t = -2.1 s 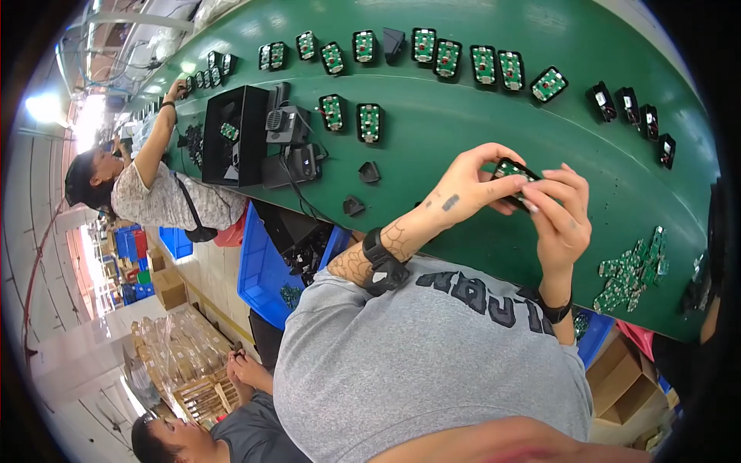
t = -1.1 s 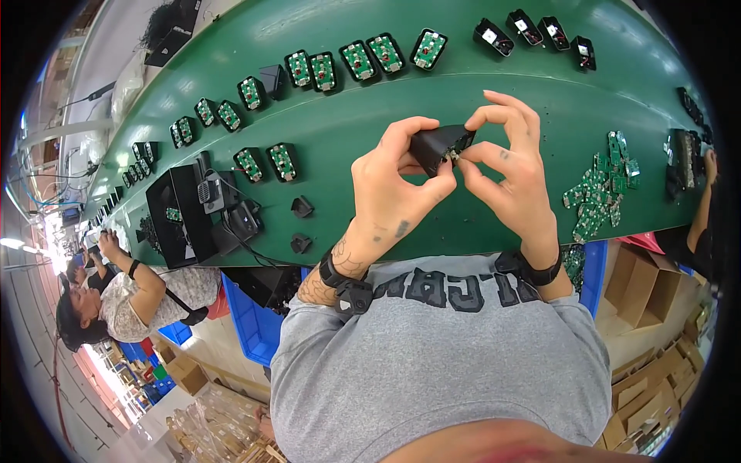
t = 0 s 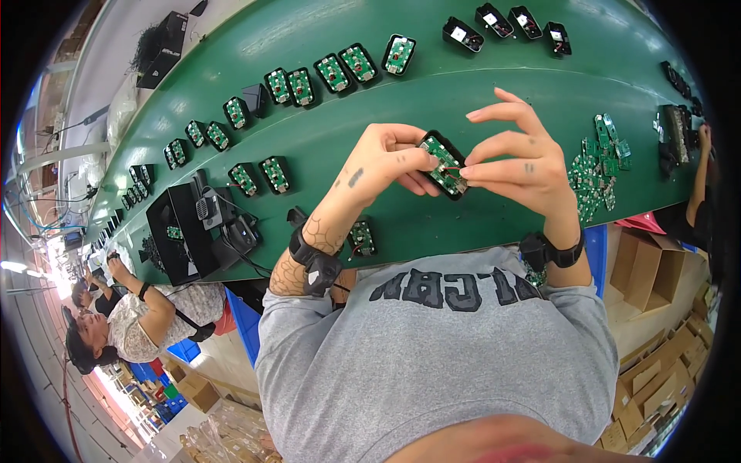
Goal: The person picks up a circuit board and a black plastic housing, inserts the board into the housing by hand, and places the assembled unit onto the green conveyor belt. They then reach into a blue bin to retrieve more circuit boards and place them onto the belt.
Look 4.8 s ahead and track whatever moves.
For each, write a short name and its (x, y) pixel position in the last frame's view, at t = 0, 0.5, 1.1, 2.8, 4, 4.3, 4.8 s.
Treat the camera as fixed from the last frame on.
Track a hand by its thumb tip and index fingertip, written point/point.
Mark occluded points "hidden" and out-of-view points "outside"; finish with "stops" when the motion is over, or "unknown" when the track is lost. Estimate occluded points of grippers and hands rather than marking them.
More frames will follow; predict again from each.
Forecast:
black housing with green circuit board: (445, 164) (446, 138) (438, 55) (421, 46) stops
black housing with green circuit board: (361, 237) (361, 237) (361, 237) (461, 164) (470, 154) (476, 160) (469, 146)
left hand: (433, 157)/(441, 153) (451, 153)/(439, 117) (434, 49)/(432, 27) (455, 160)/(459, 156) (469, 171)/(460, 137) (465, 161)/(462, 144) (462, 158)/(453, 131)
right hand: (477, 183)/(475, 171) (467, 154)/(470, 147) (508, 142)/(502, 126) (478, 189)/(475, 183) (489, 170)/(496, 167) (498, 159)/(498, 150) (492, 164)/(498, 161)

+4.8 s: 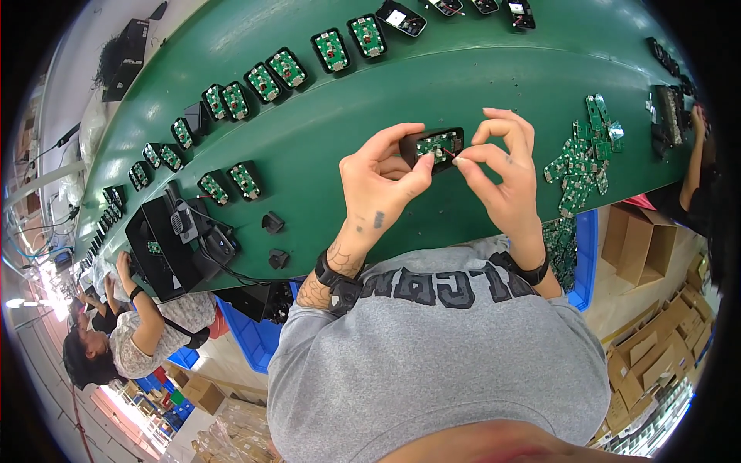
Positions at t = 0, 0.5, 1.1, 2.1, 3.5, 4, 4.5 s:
black housing with green circuit board: (433, 149) (438, 156) (439, 150) (438, 116) (274, 39) stops
black housing with green circuit board: (244, 181) (244, 181) (244, 181) (244, 181) (399, 136) (442, 137) (437, 126)
left hand: (428, 159)/(417, 128) (438, 169)/(432, 132) (421, 137)/(430, 139) (419, 101)/(412, 85) (417, 135)/(402, 116) (440, 143)/(430, 115) (440, 144)/(424, 106)
right hand: (463, 163)/(469, 161) (457, 166)/(463, 161) (464, 164)/(459, 141) (460, 154)/(447, 127) (429, 152)/(431, 136) (459, 145)/(457, 141) (460, 145)/(466, 143)

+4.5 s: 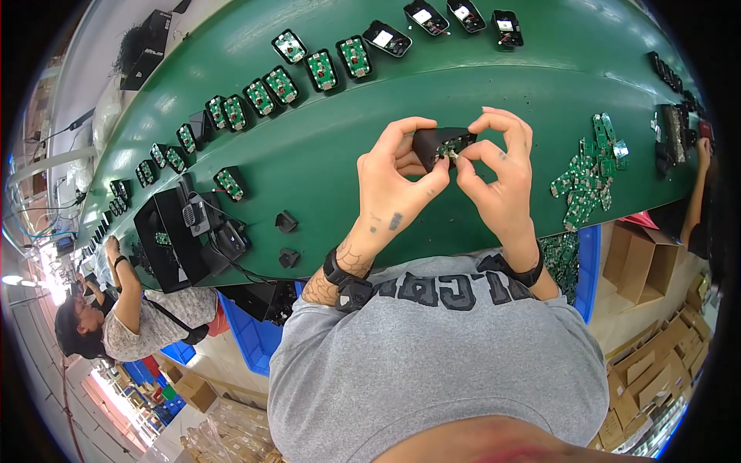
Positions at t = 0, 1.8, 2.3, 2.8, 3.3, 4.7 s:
black housing with green circuit board: (441, 146) (455, 134) (442, 74) (317, 34) stops
black housing with green circuit board: (229, 183) (229, 183) (229, 183) (229, 183) (229, 183) (481, 155)
left hand: (445, 162)/(430, 124) (462, 149)/(451, 113) (422, 69)/(419, 50) (264, 58)/(260, 49) (248, 181)/(249, 156) (457, 155)/(446, 134)
right hand: (465, 164)/(471, 162) (477, 145)/(480, 139) (471, 155)/(463, 124) (504, 162)/(496, 145) unknown

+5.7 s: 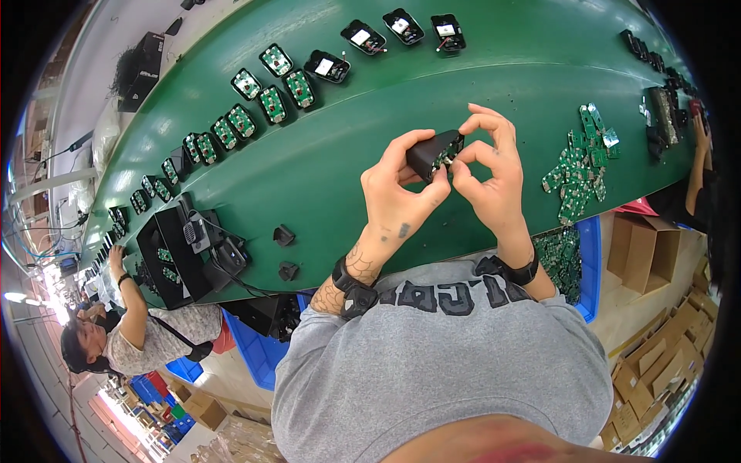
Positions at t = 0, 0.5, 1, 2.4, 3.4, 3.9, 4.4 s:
black housing with green circuit board: (435, 154) (443, 161) (463, 164) (472, 95) (502, 36) stops
left hand: (442, 171)/(427, 133) (448, 176)/(431, 138) (443, 156)/(455, 150) (441, 130)/(425, 114) (397, 240)/(383, 208) (436, 205)/(392, 169) (539, 220)/(538, 175)
right hand: (459, 167)/(465, 167) (461, 169)/(469, 171) (479, 176)/(481, 163) (482, 108)/(484, 94) (494, 201)/(497, 158) (493, 105)/(519, 76) (541, 246)/(540, 217)

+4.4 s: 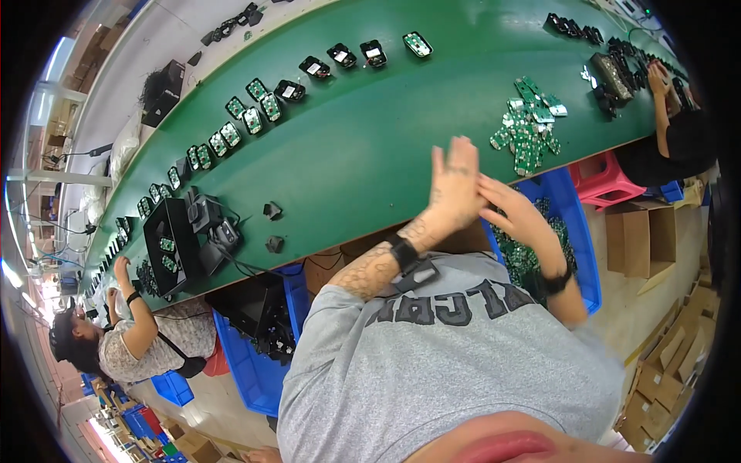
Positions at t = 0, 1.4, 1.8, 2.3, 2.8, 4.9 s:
black plastic housing with wires: (289, 91) (289, 91) (297, 99) (391, 129) (396, 145) (426, 133)
green circuit board: hidden hidden hidden (443, 115) (438, 124) (425, 128)
left hand: (485, 192)/(471, 149) (317, 91)/(309, 80) (293, 92)/(279, 91) (377, 122)/(392, 109) (374, 136)/(392, 133) (427, 142)/(427, 117)
right hand: (487, 210)/(479, 182) (501, 119)/(517, 99) (522, 104)/(525, 97) (453, 128)/(460, 120) (457, 150)/(440, 127) (431, 138)/(425, 120)

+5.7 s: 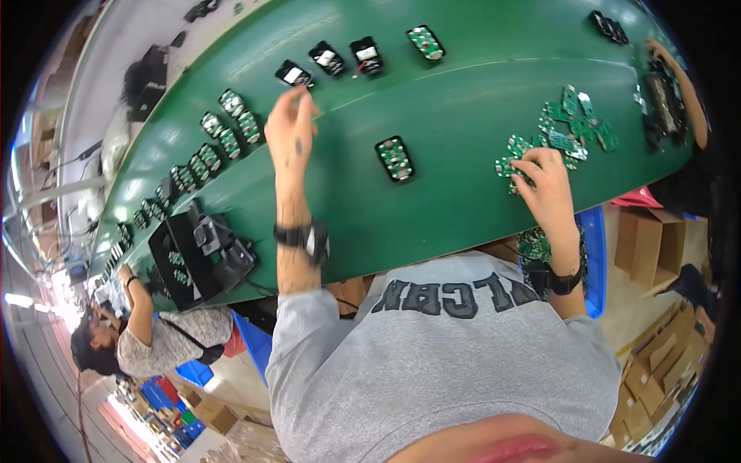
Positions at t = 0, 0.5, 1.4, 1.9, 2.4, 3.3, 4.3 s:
black plastic housing with wires: (294, 75) (294, 75) (439, 139) (457, 167) (479, 168) (481, 179) (482, 154)
green circuit board: hidden (498, 147) (469, 207) (529, 156) (513, 174) (477, 174) (469, 153)
left hand: (310, 98)/(304, 92) (278, 69)/(263, 64) (420, 143)/(420, 108) (418, 154)/(430, 138) (461, 157)/(471, 140) (470, 181)/(474, 142) (467, 163)/(462, 133)
right hand: (516, 176)/(520, 157) (507, 162)/(498, 134) (472, 240)/(450, 166) (522, 188)/(525, 123) (515, 213)/(521, 157) (492, 202)/(483, 175) (517, 163)/(517, 134)

